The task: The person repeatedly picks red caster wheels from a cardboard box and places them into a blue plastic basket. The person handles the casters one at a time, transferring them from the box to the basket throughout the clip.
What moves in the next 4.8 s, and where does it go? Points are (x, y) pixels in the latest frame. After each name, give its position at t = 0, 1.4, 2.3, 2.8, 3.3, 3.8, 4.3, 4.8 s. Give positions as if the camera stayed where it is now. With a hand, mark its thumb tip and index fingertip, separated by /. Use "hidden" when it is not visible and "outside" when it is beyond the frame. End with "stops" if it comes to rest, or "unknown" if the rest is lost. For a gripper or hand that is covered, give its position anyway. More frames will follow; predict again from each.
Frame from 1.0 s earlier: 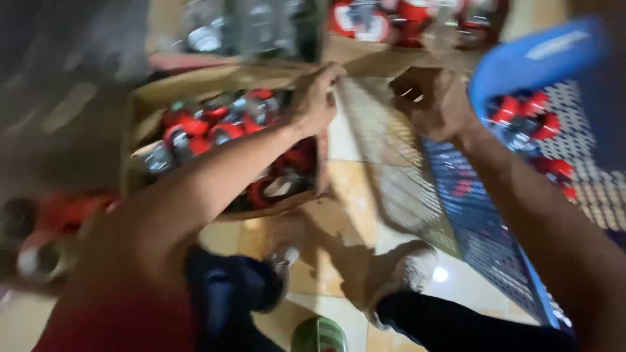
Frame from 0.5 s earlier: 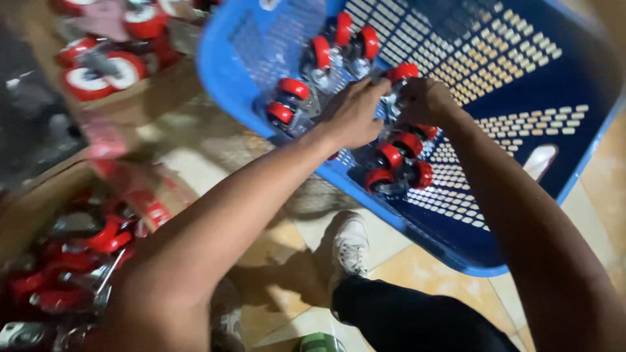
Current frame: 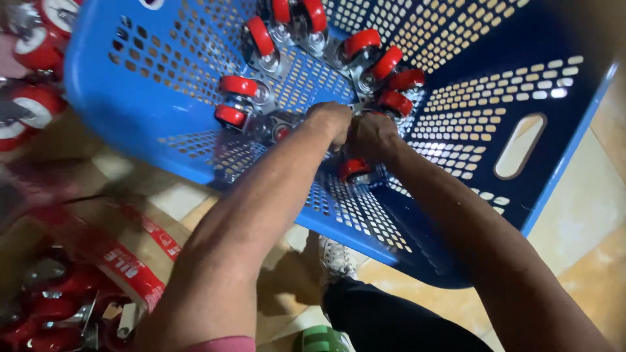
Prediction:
red caster wheel: (317, 194) (317, 194) (317, 194) (332, 121) hidden outside hidden hidden
left hand: (348, 136)/(353, 109) (98, 314)/(94, 294) (318, 140)/(325, 114) (337, 135)/(339, 94) (31, 232)/outside outside outside (260, 150)/(269, 115)
right hand: (357, 140)/(362, 135) outside/(56, 323) (343, 134)/(348, 115) (356, 124)/(364, 111) (34, 242)/outside outside outside (314, 131)/(313, 113)

